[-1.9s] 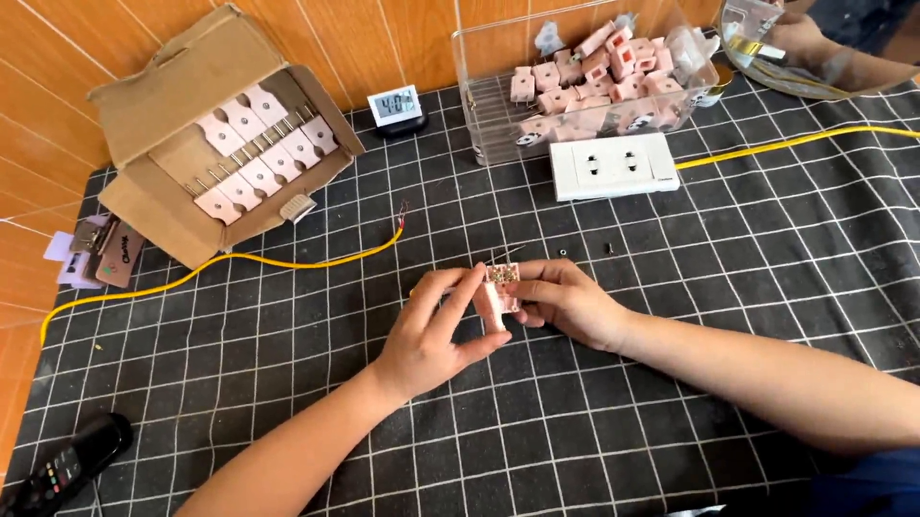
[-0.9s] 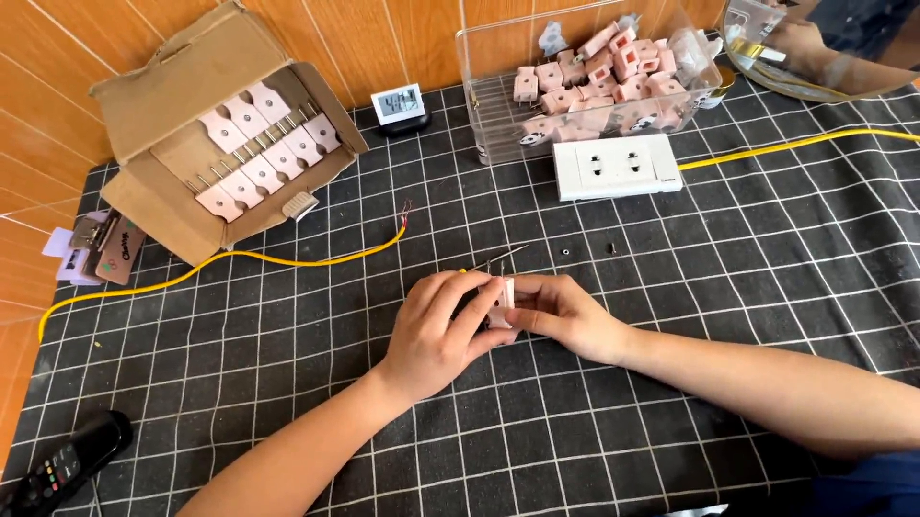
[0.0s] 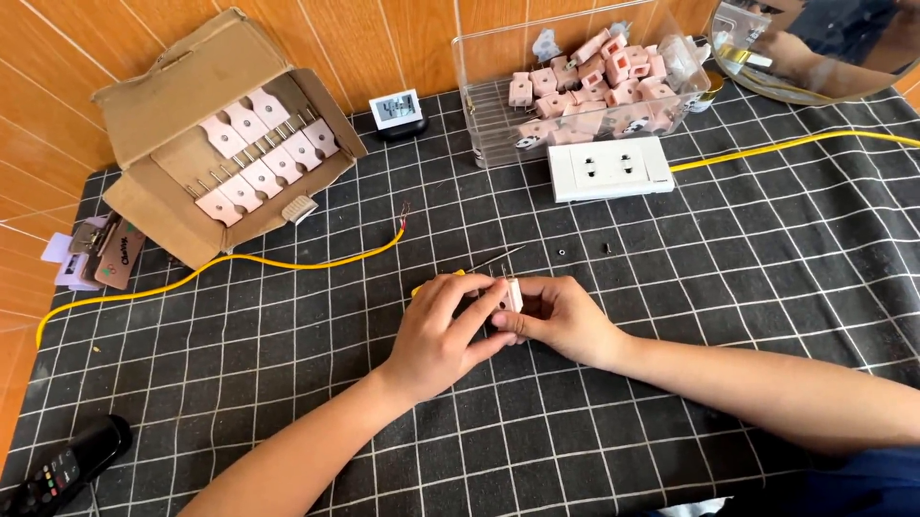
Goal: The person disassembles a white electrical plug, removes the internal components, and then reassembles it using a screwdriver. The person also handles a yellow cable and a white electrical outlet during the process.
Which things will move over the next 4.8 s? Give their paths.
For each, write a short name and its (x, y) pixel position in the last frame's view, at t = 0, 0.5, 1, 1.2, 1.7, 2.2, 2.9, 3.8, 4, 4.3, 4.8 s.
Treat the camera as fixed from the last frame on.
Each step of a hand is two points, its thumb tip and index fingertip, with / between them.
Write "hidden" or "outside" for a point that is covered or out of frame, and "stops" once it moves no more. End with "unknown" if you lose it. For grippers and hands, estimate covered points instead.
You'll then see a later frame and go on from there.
pink two-pin plug: (510, 297) (513, 295) (529, 279) (501, 344) (540, 276) (544, 251) (517, 273) (508, 280) (508, 282) (504, 291) (500, 296)
small metal nut: (562, 251) (562, 251) (562, 251) (562, 251) (562, 251) hidden hidden (497, 309) (499, 310) hidden hidden
left hand: (507, 326)/(507, 283) (510, 345)/(505, 293) (473, 298)/(476, 273) (463, 292)/(467, 266) (467, 298)/(476, 271) (496, 315)/(506, 283) (471, 305)/(485, 302) (480, 321)/(483, 316) (477, 322)/(481, 319) (492, 309)/(498, 305) (495, 307)/(481, 281)
right hand: (487, 319)/(487, 313) (507, 311)/(512, 306) (532, 305)/(541, 285) (507, 359)/(507, 337) (549, 304)/(559, 283) (532, 262)/(518, 253) (509, 295)/(501, 278) (505, 305)/(498, 289) (504, 309)/(497, 290) (499, 320)/(492, 294) (497, 324)/(491, 295)

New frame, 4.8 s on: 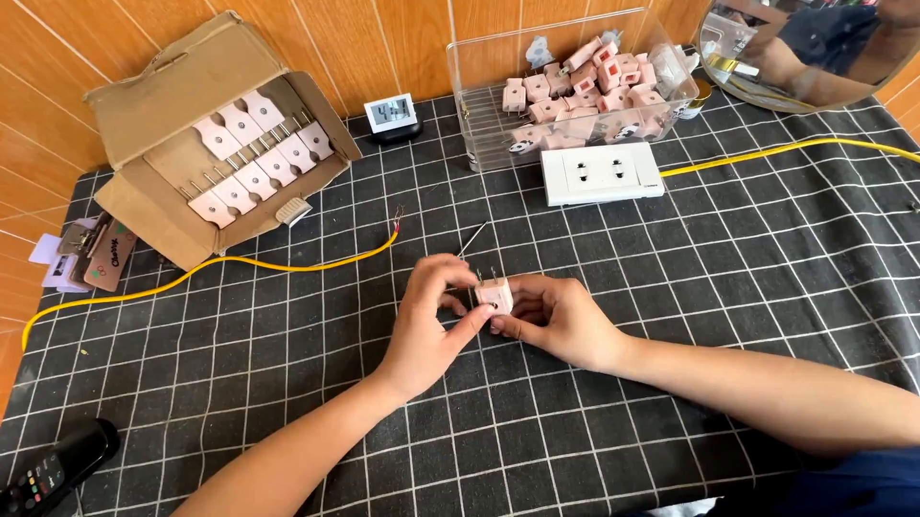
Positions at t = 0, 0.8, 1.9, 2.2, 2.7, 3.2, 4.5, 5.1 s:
pink two-pin plug: (493, 297) (459, 278) (491, 299) (513, 269) (521, 249) (521, 251) (523, 259) (511, 255)
yellow-handled screwdriver: (463, 250) (463, 250) (463, 250) (449, 268) (425, 249) (459, 273) (466, 290) (475, 284)
left hand: (488, 308)/(474, 282) (466, 290)/(455, 268) (490, 317)/(481, 293) (437, 280)/(436, 253) (408, 256)/(408, 238) (452, 299)/(450, 289) (453, 327)/(471, 298) (476, 325)/(467, 308)
right hand: (490, 325)/(484, 296) (500, 316)/(496, 313) (490, 326)/(481, 303) (507, 285)/(507, 269) (510, 263)/(516, 250) (509, 270)/(516, 255) (510, 281)/(526, 268) (515, 278)/(515, 264)

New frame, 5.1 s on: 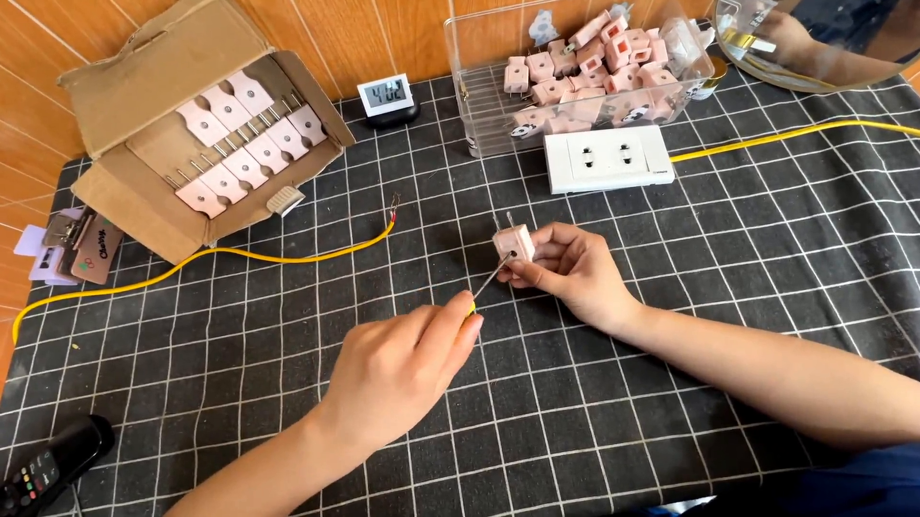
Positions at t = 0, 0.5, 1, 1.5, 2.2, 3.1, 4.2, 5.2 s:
yellow-handled screwdriver: (470, 304) (467, 302) (460, 295) (466, 294) (459, 281) (463, 291) (467, 292) (477, 299)
left hand: (476, 322)/(466, 304) (472, 314)/(464, 300) (462, 302)/(452, 299) (465, 307)/(465, 285) (454, 295)/(459, 277) (450, 306)/(465, 290) (459, 304)/(462, 294) (466, 315)/(477, 300)

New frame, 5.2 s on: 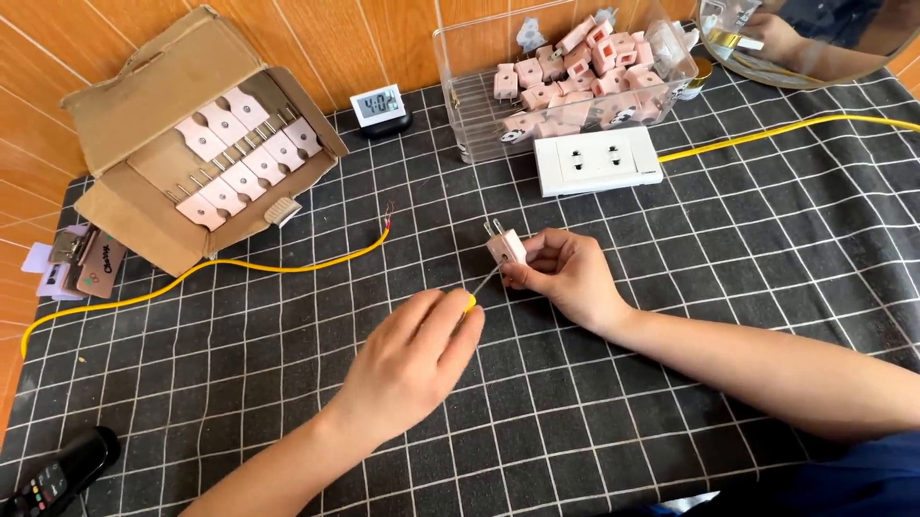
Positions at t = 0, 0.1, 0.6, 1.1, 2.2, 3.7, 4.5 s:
pink two-pin plug: (506, 250) (507, 249) (507, 250) (532, 239) (494, 317) hidden (181, 154)
yellow-handled screwdriver: (469, 302) (458, 298) (454, 292) (447, 284) stops
left hand: (459, 317)/(469, 303) (466, 318)/(450, 289) (455, 306)/(451, 283) (437, 279)/(459, 274) (481, 326)/(489, 300) (185, 181)/(188, 172) (207, 195)/(190, 174)
right hand: (509, 270)/(513, 257) (510, 270)/(512, 256) (503, 267)/(510, 257) (524, 257)/(536, 237) (496, 327)/(489, 298) (500, 312)/(492, 306) (499, 315)/(492, 310)

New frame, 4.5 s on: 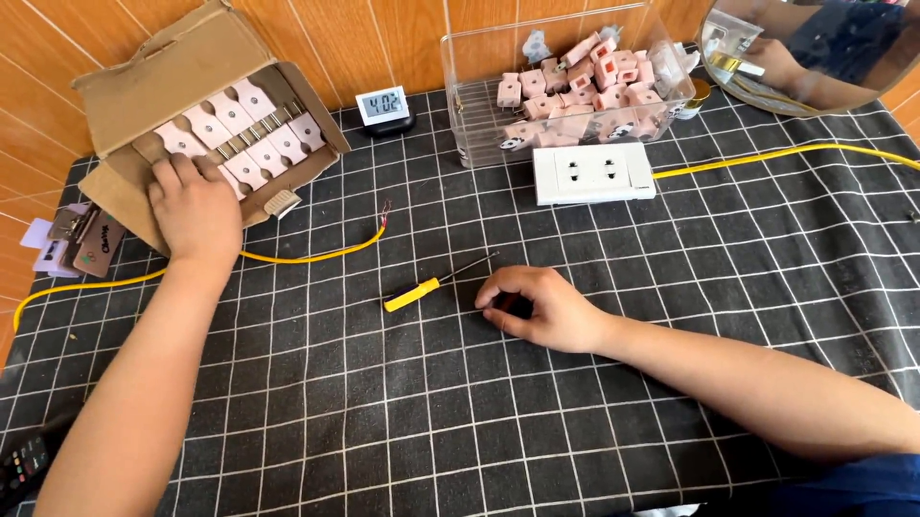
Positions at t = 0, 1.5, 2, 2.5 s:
left hand: (209, 181)/(193, 160) (281, 159)/(278, 158) (496, 89)/(515, 92) (489, 91)/(508, 69)

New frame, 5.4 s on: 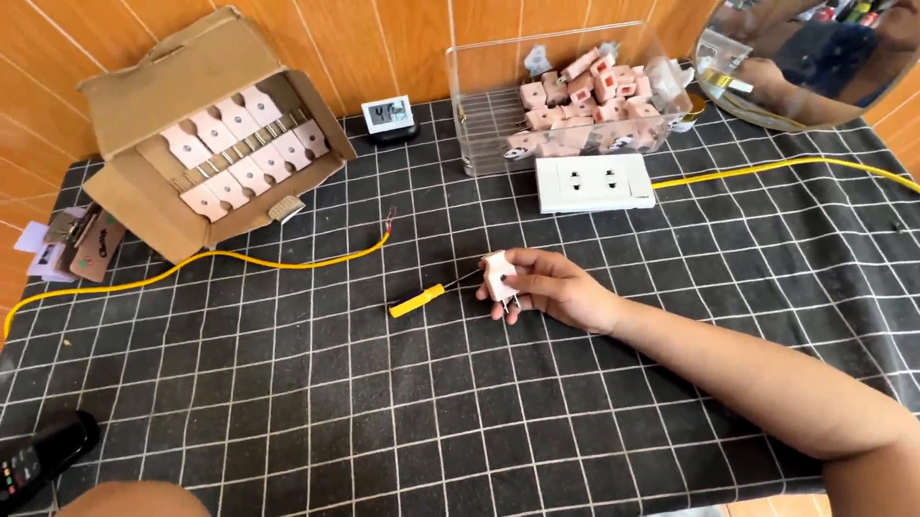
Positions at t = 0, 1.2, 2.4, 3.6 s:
yellow-handled screwdriver: (436, 290) (448, 265) (447, 273) (445, 261)
pink two-pin plug: (500, 277) (526, 236) stops
right hand: (509, 275)/(479, 268) (545, 244)/(512, 226) (531, 246)/(517, 222) (530, 248)/(520, 220)

